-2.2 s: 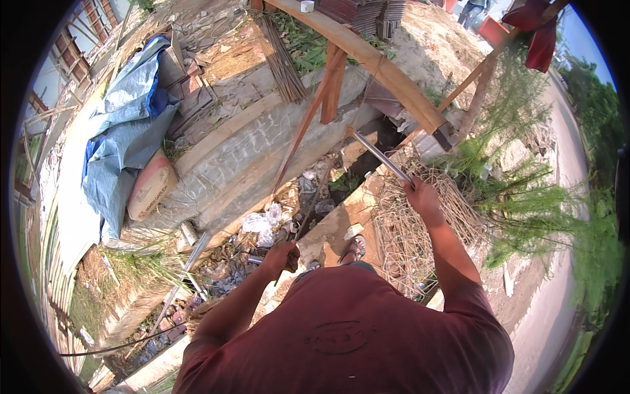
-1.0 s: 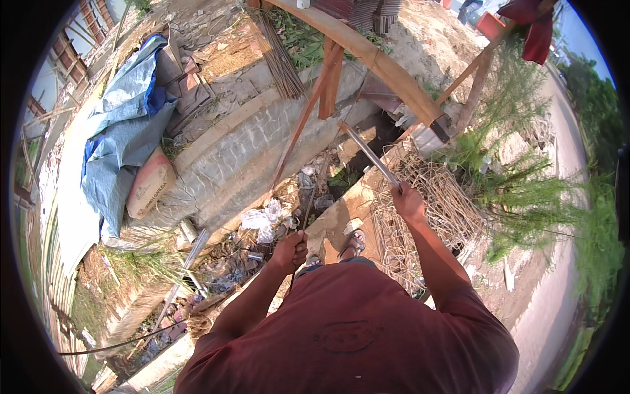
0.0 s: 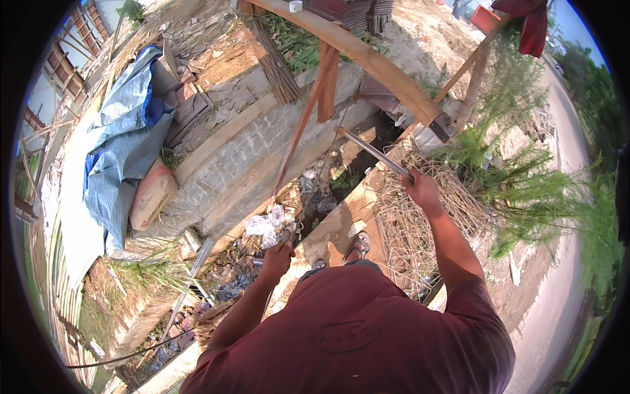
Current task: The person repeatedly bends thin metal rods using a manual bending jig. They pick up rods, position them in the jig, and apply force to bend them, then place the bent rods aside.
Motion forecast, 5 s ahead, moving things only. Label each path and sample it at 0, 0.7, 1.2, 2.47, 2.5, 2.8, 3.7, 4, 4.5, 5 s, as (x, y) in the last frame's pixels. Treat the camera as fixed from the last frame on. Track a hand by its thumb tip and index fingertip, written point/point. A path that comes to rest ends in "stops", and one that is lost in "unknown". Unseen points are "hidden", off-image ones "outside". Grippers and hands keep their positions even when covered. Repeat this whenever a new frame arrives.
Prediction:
silver rebar bending wrench with orange head: (375, 154) (375, 150) (370, 145) (380, 136) (381, 135) (369, 139) (418, 178) (449, 157) (483, 169) (511, 209)
thin metal rod: (306, 202) (302, 215) (303, 200) (315, 184) (316, 183) (313, 165) (318, 139) (387, 134) (452, 141) (450, 150)
left hand: (291, 243)/(293, 256) (289, 242)/(293, 255) (283, 246)/(287, 255) (284, 269)/(281, 269) (285, 268)/(282, 268) (287, 265)/(284, 265) (341, 62)/(340, 66) (385, 75)/(386, 78) (438, 102)/(439, 106) (455, 148)/(455, 154)
right hand: (402, 177)/(413, 180) (400, 178)/(409, 182) (395, 167)/(406, 169) (403, 155)/(412, 156) (404, 154)/(412, 155) (391, 159)/(400, 161) (410, 225)/(412, 229) (430, 198)/(429, 202) (465, 194)/(468, 202) (503, 228)/(504, 232)

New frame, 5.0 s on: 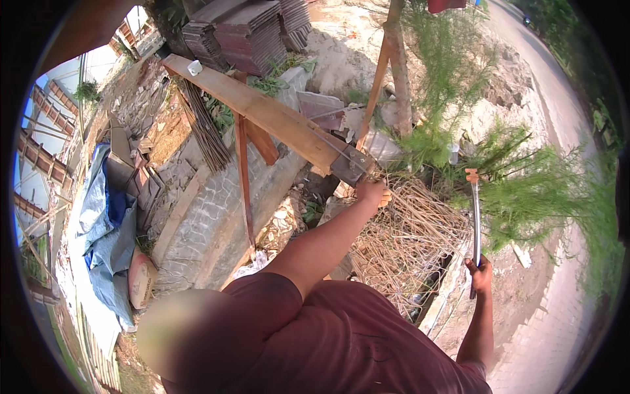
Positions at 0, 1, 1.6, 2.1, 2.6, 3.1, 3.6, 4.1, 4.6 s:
silver rebar bending wrench with orange head: (477, 231) (481, 254) (488, 244) (436, 184) (411, 167) (403, 153) (406, 153) (409, 164) (401, 176)
thin metal rod: (378, 183) (377, 182) (385, 188) (387, 195) (384, 193) (382, 195) (384, 195) (385, 216) (372, 290)
left hand: (384, 178)/(386, 185) (392, 186)/(398, 195) (389, 185)/(395, 195) (386, 186)/(390, 195) (384, 189)/(390, 197) (383, 190)/(389, 197) (385, 189)/(390, 196) (383, 203)/(386, 209) (383, 365)/(378, 371)
right hand: (467, 260)/(471, 264) (483, 281)/(485, 286) (488, 276)/(493, 279) (460, 207)/(463, 205) (431, 167)/(432, 161) (423, 146)/(425, 143) (425, 146)/(427, 143) (431, 165)/(432, 162) (438, 181)/(442, 181)

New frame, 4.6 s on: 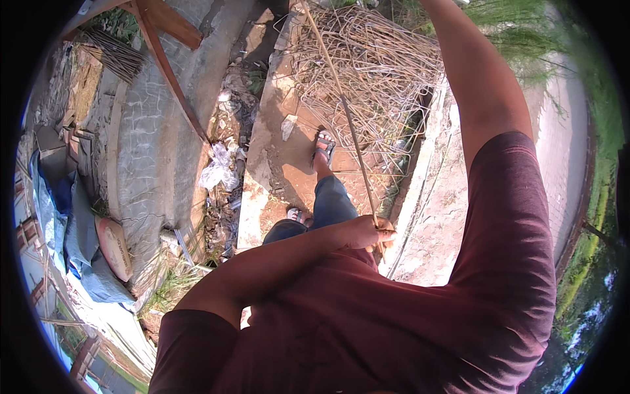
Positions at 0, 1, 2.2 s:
silver rebar bending wrench with orange head: outside (333, 2) (329, 20)
thin metal rod: (349, 120) (222, 72) (230, 38)
left hand: (397, 229)/(390, 240) (163, 207)/(162, 217) (202, 84)/(200, 87)
right hand: outside (363, 36)/(379, 44) (351, 62)/(361, 77)

